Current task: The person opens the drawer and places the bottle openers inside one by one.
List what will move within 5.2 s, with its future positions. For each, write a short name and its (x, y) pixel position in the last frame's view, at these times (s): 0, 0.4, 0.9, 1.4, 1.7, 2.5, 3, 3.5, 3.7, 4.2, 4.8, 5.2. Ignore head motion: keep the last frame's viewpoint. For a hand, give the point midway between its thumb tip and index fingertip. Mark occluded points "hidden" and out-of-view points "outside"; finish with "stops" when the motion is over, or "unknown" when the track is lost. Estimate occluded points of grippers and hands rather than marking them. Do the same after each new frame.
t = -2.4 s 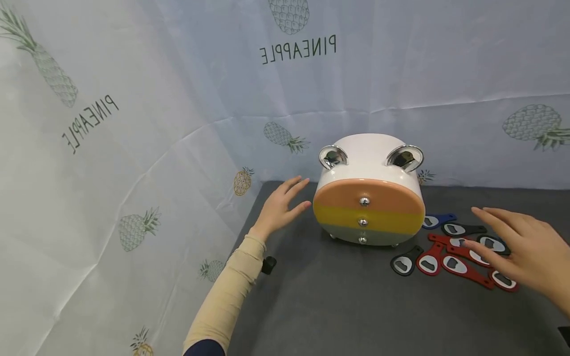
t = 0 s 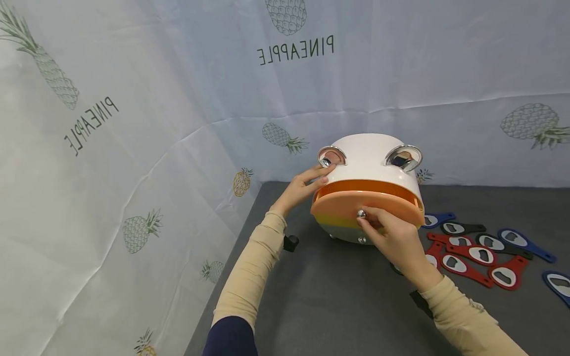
red bottle opener: (465, 270) (465, 270) (465, 270) (465, 270) (465, 270) (465, 270) (465, 270) (465, 270) (465, 270) (461, 266) (460, 258) (458, 246)
right hand: (362, 219) (364, 233) (365, 238) (363, 241) (367, 243) (447, 250) (470, 255) (469, 266) (469, 270) (472, 273) (478, 270) (484, 260)

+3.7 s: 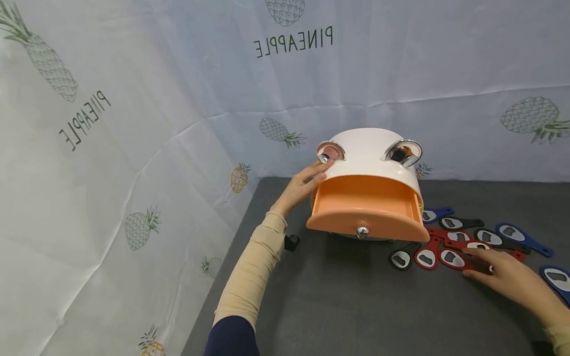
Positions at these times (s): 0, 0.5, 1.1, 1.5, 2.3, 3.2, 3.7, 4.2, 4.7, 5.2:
red bottle opener: (461, 263) (463, 264) (464, 256) (466, 246) (455, 209) (370, 189) (354, 198) (353, 201) stops
right hand: (468, 266) (470, 268) (477, 266) (483, 255) (477, 216) (387, 190) (370, 200) (365, 202) stops

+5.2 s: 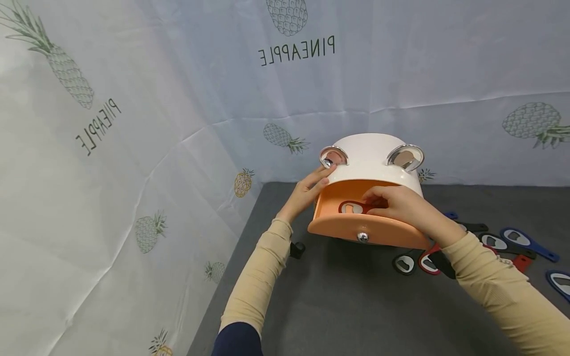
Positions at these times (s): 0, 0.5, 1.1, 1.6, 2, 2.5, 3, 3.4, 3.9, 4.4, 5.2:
right hand: (367, 210) (368, 216) (372, 208) (414, 196) (446, 202) (449, 226) (437, 243) (438, 251) (440, 253) (442, 254) (446, 269)

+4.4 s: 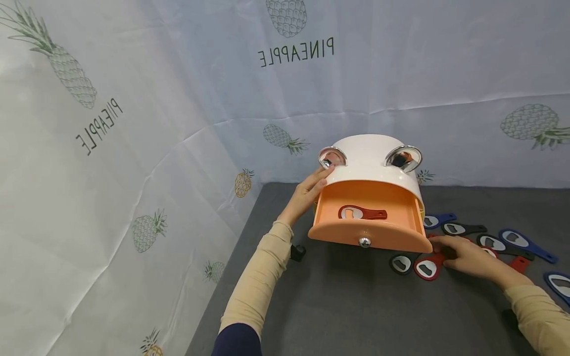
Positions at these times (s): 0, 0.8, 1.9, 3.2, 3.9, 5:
red bottle opener: (432, 264) (431, 266) (449, 272) (384, 190) (354, 210) (354, 210)
right hand: (440, 255) (444, 269) (464, 272) (400, 194) (367, 210) (365, 212)

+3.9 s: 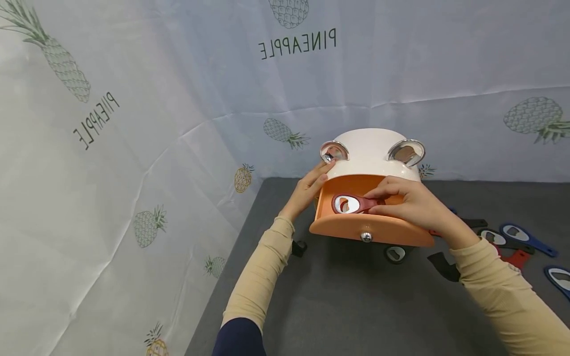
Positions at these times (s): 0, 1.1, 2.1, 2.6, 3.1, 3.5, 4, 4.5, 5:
right hand: (369, 205) (367, 207) (387, 199) (431, 190) (457, 200) (472, 214) (474, 232) (486, 246) (490, 251)

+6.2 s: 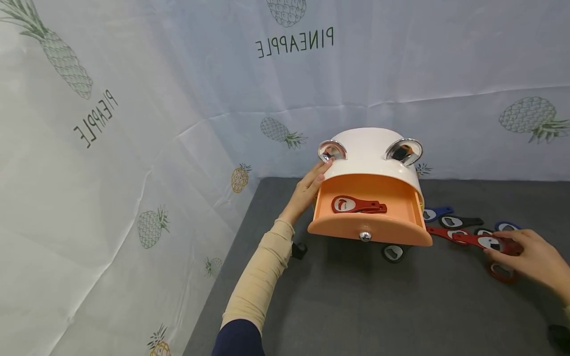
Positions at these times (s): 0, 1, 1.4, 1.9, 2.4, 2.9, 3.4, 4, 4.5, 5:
red bottle opener: (481, 241) (479, 207) (442, 195) (387, 186) (364, 198) (360, 203) stops
right hand: (499, 246) (494, 210) (457, 199) (399, 192) (375, 201) (370, 205) (369, 208) (368, 206) (368, 204) (382, 199)

